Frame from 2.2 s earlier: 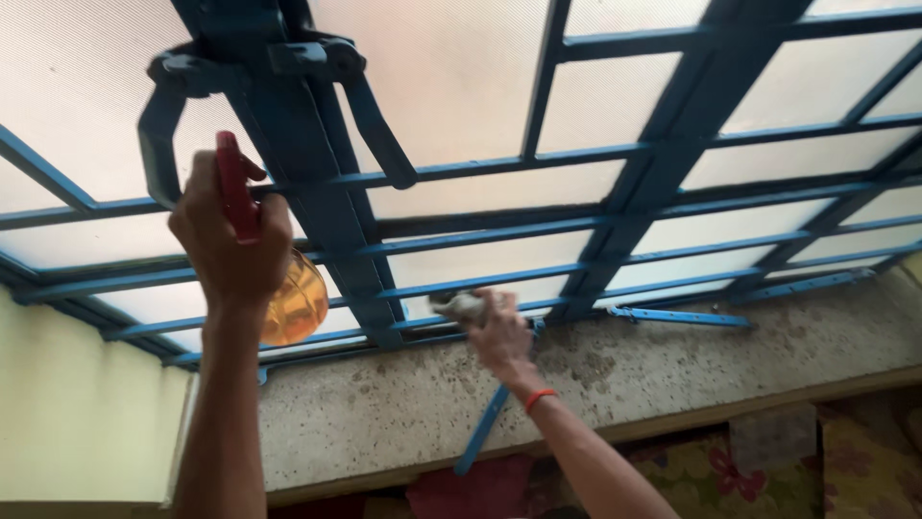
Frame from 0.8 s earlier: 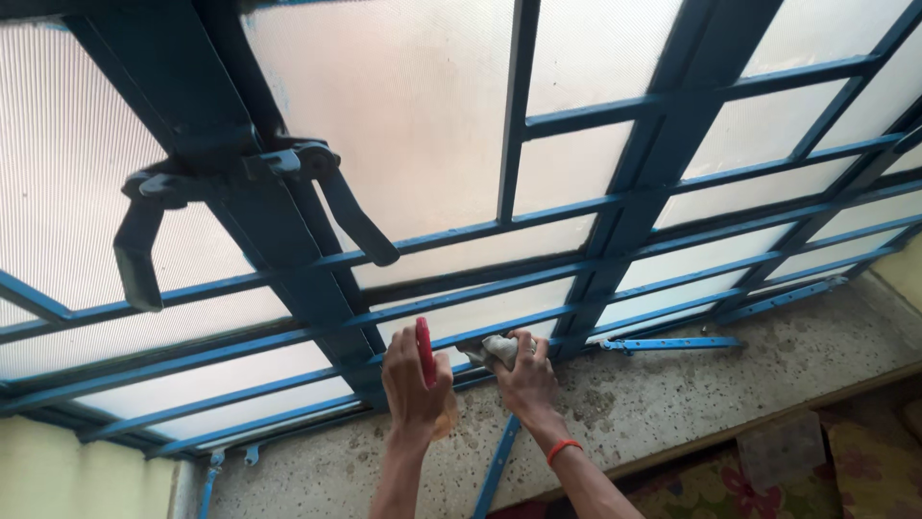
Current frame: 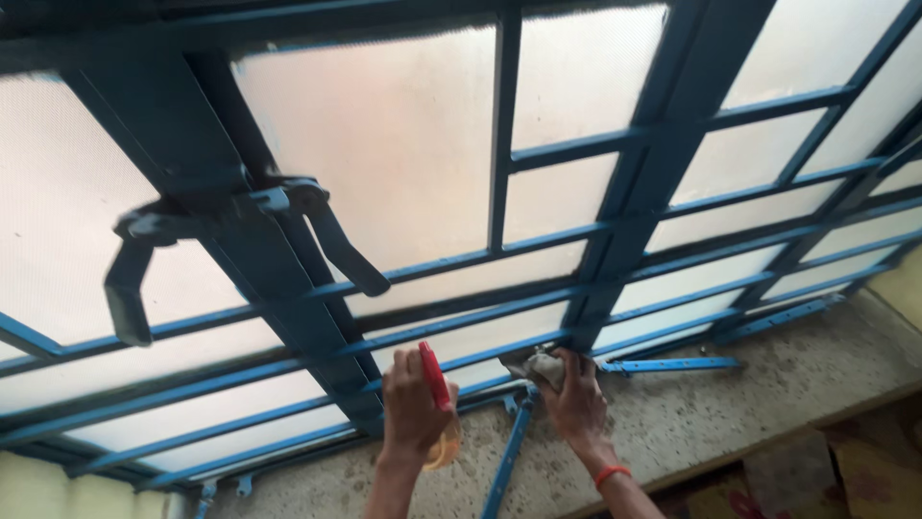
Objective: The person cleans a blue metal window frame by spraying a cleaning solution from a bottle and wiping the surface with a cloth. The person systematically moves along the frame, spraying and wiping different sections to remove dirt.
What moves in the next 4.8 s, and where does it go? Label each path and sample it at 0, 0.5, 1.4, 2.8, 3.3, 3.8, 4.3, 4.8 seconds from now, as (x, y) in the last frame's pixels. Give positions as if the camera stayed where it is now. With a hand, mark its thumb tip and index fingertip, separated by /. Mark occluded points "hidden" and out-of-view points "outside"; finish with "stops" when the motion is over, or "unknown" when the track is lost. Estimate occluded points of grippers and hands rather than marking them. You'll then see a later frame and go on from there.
orange spray bottle with red trigger: (445, 425) (445, 427) (446, 428) (433, 439) (436, 438) (437, 434) (445, 439) (444, 435)
crumpled grey cloth: (539, 366) (479, 385) (509, 344) (459, 375) (531, 343) (564, 338) (505, 356) (547, 337)
right hand: (534, 379)/(553, 352) (473, 395)/(479, 371) (496, 359)/(514, 328) (473, 386)/(469, 358) (530, 358)/(541, 333) (561, 355)/(566, 328) (516, 375)/(519, 344) (544, 348)/(554, 325)

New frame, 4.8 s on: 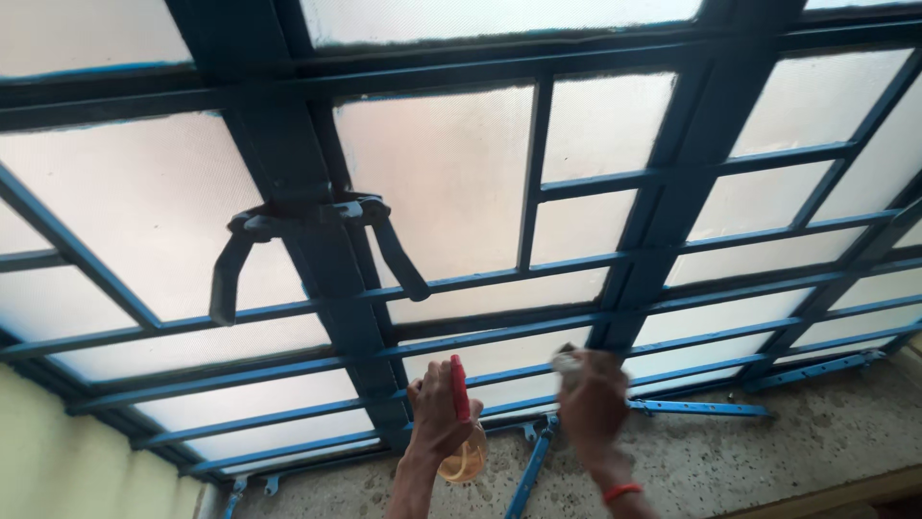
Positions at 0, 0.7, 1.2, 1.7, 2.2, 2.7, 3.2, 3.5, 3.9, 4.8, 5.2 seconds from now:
orange spray bottle with red trigger: (465, 447) (476, 443) (508, 442) (707, 422) (733, 407) (643, 380) (599, 381) (583, 378) (574, 381) (551, 377) (564, 387)
crumpled grey cloth: (569, 363) (586, 369) (726, 342) (720, 342) (718, 343) (721, 318) (638, 314) (673, 314) (617, 332) (664, 316) (704, 315)
left hand: (472, 406)/(459, 369) (474, 409)/(463, 374) (507, 405)/(503, 376) (685, 361)/(677, 347) (698, 339)/(694, 330) (612, 309)/(602, 293) (576, 321)/(561, 301) (562, 326)/(539, 305) (558, 328)/(539, 314) (523, 331)/(518, 309) (534, 344)/(527, 320)
right hand: (566, 374)/(576, 352) (590, 382)/(597, 359) (719, 352)/(735, 329) (719, 355)/(726, 328) (719, 360)/(727, 331) (710, 346)/(730, 308) (641, 340)/(637, 305) (672, 339)/(679, 303) (615, 350)/(613, 335) (666, 337)/(668, 315) (679, 331)/(691, 310)

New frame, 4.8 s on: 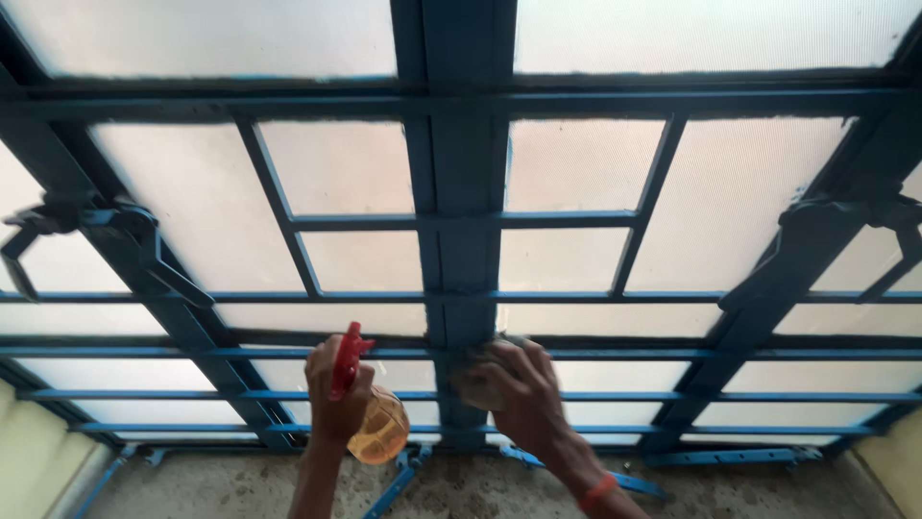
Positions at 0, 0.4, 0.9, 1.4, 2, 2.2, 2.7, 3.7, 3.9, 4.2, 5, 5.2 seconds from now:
orange spray bottle with red trigger: (376, 418) (391, 431) stops
crumpled grey cloth: (483, 376) (532, 382) (491, 404) (520, 401) (545, 403) (576, 405) (577, 394) (619, 371) (603, 361) (611, 376) (574, 310) (588, 311)
left hand: (366, 368)/(353, 346) (377, 383)/(364, 359) (379, 380)/(361, 349) (382, 381)/(370, 359) (384, 386)/(376, 351) (385, 387)/(386, 356) (379, 385)/(382, 354) (381, 384)/(382, 355) (382, 379)/(380, 350) stops
right hand: (485, 399)/(481, 376) (508, 394)/(516, 375) (468, 434)/(457, 422) (505, 436)/(497, 416) (522, 435)/(518, 414) (557, 428)/(555, 406) (572, 402)/(589, 378) (617, 380)/(644, 358) (583, 378)/(611, 346) (591, 389)/(614, 366) (550, 328)/(574, 298) (568, 319)/(592, 291)

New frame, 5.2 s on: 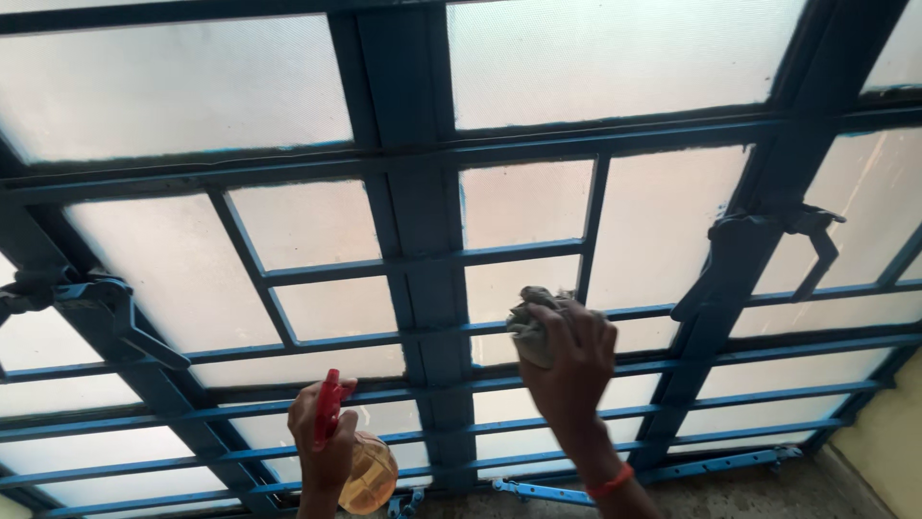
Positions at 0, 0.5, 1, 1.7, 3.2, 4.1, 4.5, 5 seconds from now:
orange spray bottle with red trigger: (364, 464) (369, 451) (364, 422) (364, 417) (363, 416) (366, 418) (365, 417) (365, 409)
crumpled grey cloth: (536, 324) (513, 329) (511, 328) (528, 332) (422, 334) (415, 333) (465, 334) (423, 347)
left hand: (351, 413)/(342, 383) (344, 385)/(334, 359) (345, 331)/(333, 315) (369, 355)/(351, 323) (362, 358)/(351, 325) stops
right hand: (519, 333)/(537, 305) (494, 344)/(506, 313) (495, 344)/(510, 313) (509, 348)/(528, 312) (414, 351)/(414, 324) (401, 360)/(394, 328) (458, 361)/(461, 329) (398, 366)/(412, 349)

